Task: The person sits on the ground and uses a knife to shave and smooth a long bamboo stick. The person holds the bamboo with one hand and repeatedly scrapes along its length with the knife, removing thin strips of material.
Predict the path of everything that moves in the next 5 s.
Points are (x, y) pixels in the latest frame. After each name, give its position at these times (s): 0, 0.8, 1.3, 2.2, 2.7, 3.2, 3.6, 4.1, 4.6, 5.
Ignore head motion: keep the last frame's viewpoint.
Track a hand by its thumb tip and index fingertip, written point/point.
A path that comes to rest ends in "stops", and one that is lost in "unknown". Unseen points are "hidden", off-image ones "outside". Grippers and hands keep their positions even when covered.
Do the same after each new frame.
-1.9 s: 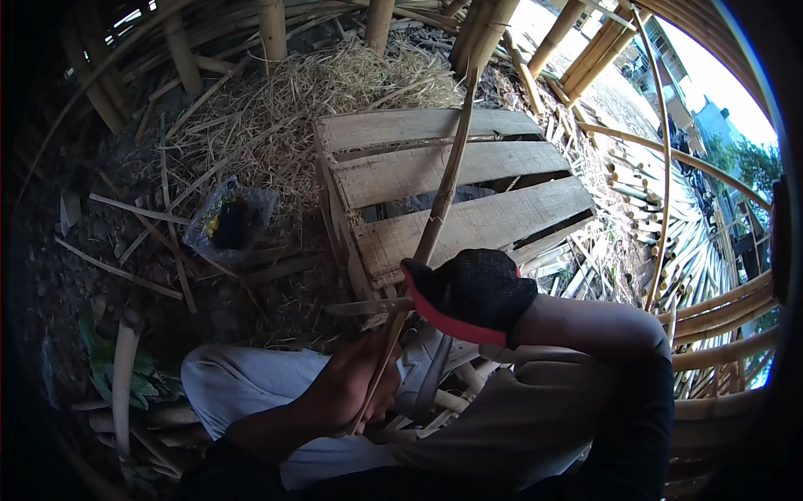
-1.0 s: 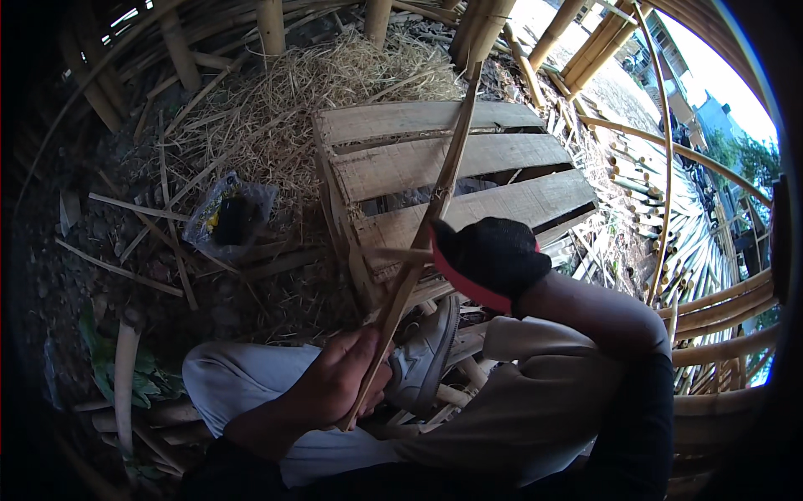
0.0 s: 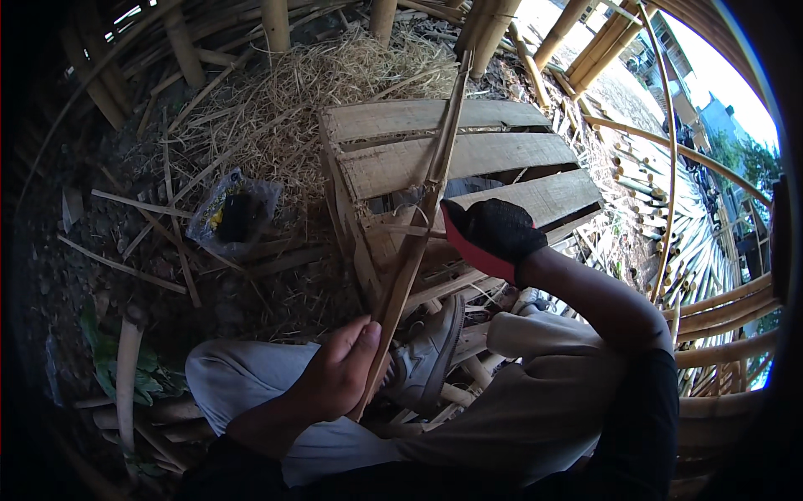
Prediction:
long bamboo strip: (417, 240) (414, 244) (419, 239) (421, 235) (419, 242) (419, 247) (399, 253) (401, 252) (419, 259) (418, 262)
knife with pink handle: (427, 233) (409, 289) (453, 186) (452, 175) (406, 218) (412, 242) (382, 259) (427, 249) (424, 243) (424, 268)
left hand: (380, 326)/(388, 354) (373, 330)/(383, 357) (376, 337)/(386, 363) (376, 326)/(386, 356) (375, 321)/(388, 354) (374, 311)/(394, 335) (371, 306)/(390, 317) (375, 310)/(392, 322) (385, 321)/(407, 328) (382, 328)/(402, 335)
right hand: (445, 222)/(456, 233) (435, 247)/(459, 261) (467, 176)/(488, 201) (442, 189)/(465, 194) (445, 267)/(407, 237) (418, 288)/(394, 276) (414, 294)/(409, 286) (447, 232)/(460, 241) (445, 227)/(450, 222) (445, 244)/(464, 246)

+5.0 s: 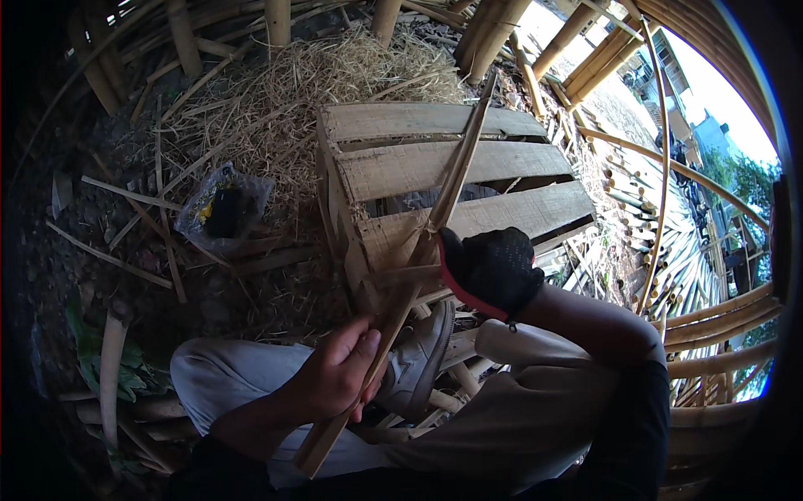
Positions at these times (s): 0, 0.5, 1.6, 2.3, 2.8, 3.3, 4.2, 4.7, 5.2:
long bamboo strip: (415, 268) (413, 274) (405, 268) (407, 267) (405, 276) (403, 275) (425, 268) (431, 253) (405, 256)
knife with pink handle: (420, 273) (419, 280) (452, 197) (430, 226) (403, 263) (414, 243) (459, 167) (461, 162) (429, 190)
left hand: (378, 333)/(396, 340) (377, 334)/(400, 340) (361, 318)/(378, 337) (363, 321)/(380, 340) (361, 326)/(379, 345) (359, 323)/(377, 347) (361, 327)/(383, 356) (356, 338)/(382, 369) (346, 298)/(389, 315)
right hand: (443, 250)/(461, 253) (442, 252)/(457, 254) (463, 189)/(477, 207) (454, 203)/(466, 223) (433, 235)/(459, 253) (449, 212)/(467, 240) (474, 157)/(454, 216) (455, 177)/(442, 208) (424, 201)/(410, 230)

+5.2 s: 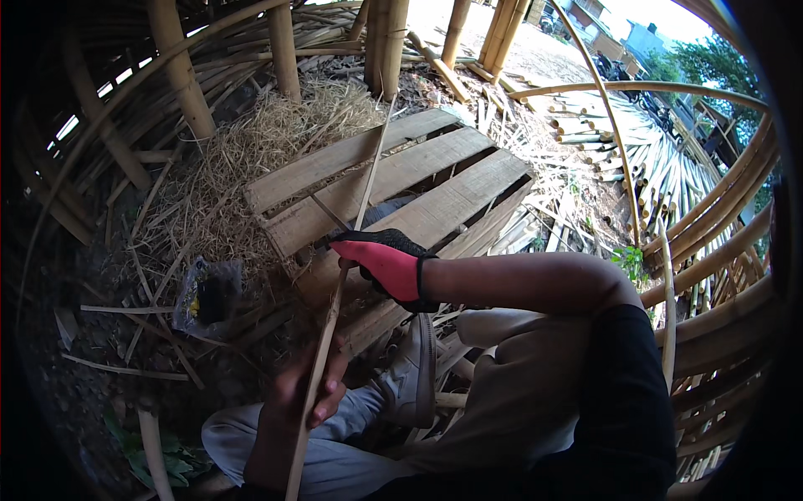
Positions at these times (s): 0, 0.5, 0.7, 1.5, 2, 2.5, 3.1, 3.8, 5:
long bamboo strip: (339, 288) (304, 282) (310, 290) (316, 305) (318, 310) (330, 312) (327, 311) (337, 309) (334, 306)
knife with pink handle: (341, 224) (341, 192) (339, 204) (332, 249) (307, 320) (320, 334) (337, 271) (365, 234) (355, 264)
left hand: (301, 338)/(342, 341) (242, 330)/(292, 325) (241, 316)/(307, 323) (281, 342)/(314, 337) (287, 341)/(320, 340) (297, 345)/(333, 350) (297, 344)/(329, 356) (303, 347)/(331, 360) (301, 350)/(330, 360)
right hand: (337, 237)/(342, 263) (331, 218)/(336, 238) (318, 257)/(318, 267) (358, 265)/(349, 255) (342, 334)/(324, 329) (339, 345)/(363, 333) (367, 281)/(351, 269) (384, 257)/(366, 245) (378, 272)/(384, 268)

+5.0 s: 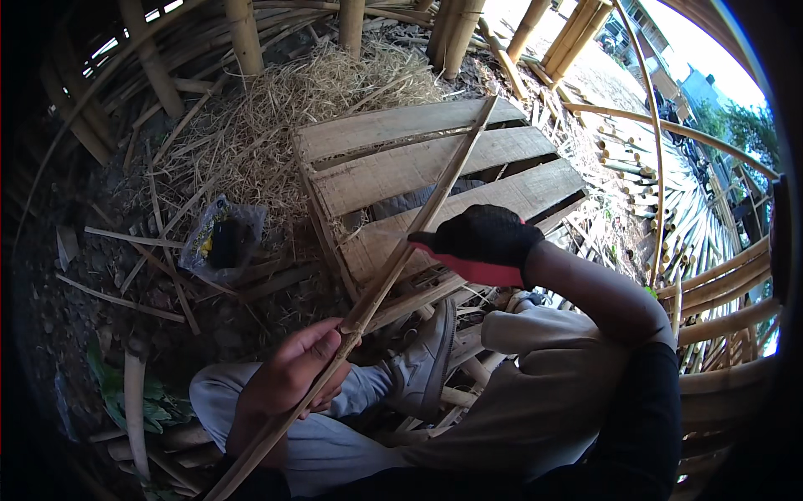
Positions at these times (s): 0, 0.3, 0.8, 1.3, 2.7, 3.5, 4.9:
long bamboo strip: (383, 283) (372, 285) (358, 281) (299, 258) (307, 263) hidden (288, 249)
knife with pink handle: (406, 239) (380, 276) (447, 268) (380, 232) (458, 162) (431, 150) hidden
left hand: (336, 327)/(364, 342) (327, 317)/(360, 332) (314, 300)/(350, 318) (252, 295)/(286, 303) (262, 298)/(294, 305) unknown
right hand: (432, 254)/(434, 250) (427, 293)/(418, 283) (462, 268)/(458, 261) (396, 241)/(395, 220) (459, 175)/(467, 166) (437, 161)/(441, 180) (459, 169)/(461, 146)

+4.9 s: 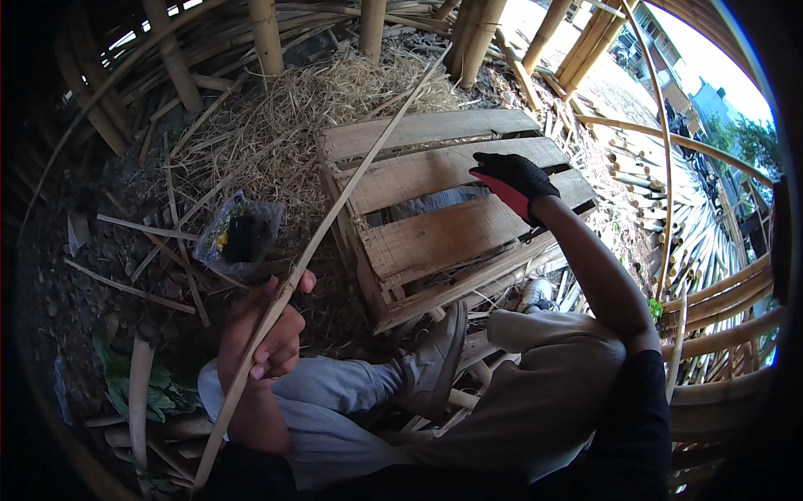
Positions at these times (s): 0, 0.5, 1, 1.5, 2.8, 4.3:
long bamboo strip: (314, 243) (323, 249) (329, 252) (334, 255) (356, 271) (368, 274)
knife with pink handle: hidden hidden hidden (484, 235) (477, 210) (396, 222)
right hand: (473, 177)/(475, 156) (491, 207)/(476, 198) (489, 231)/(474, 219) (502, 227)/(502, 230) (498, 205)/(489, 201) (430, 241)/(420, 233)

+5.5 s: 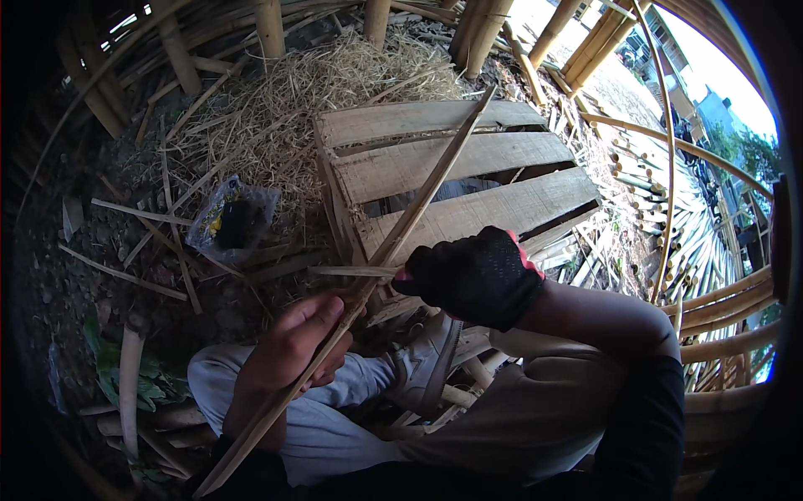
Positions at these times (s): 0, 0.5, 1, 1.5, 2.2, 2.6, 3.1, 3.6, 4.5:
long bamboo strip: (380, 266) (394, 247) (373, 243) (413, 239) (419, 217) (405, 227) (410, 207) (399, 242) (402, 263)
knife with pink handle: (379, 272) (412, 216) (405, 221) (403, 254) (404, 236) (404, 227) (388, 244) (371, 261) (432, 206)
left hand: (335, 296)/(363, 313) (331, 297)/(359, 312) (331, 270)/(357, 271) (345, 283)/(368, 297) (303, 295)/(318, 319) (305, 303)/(328, 315) (307, 286)/(333, 287) (337, 298)/(359, 309) (335, 317)/(359, 336)
right hand: (419, 270)/(431, 257) (433, 233)/(441, 223) (443, 241)/(435, 229) (424, 275)/(422, 260) (420, 269)/(409, 254) (432, 249)/(416, 239) (409, 244)/(407, 233) (433, 262)/(410, 242) (455, 243)/(439, 233)

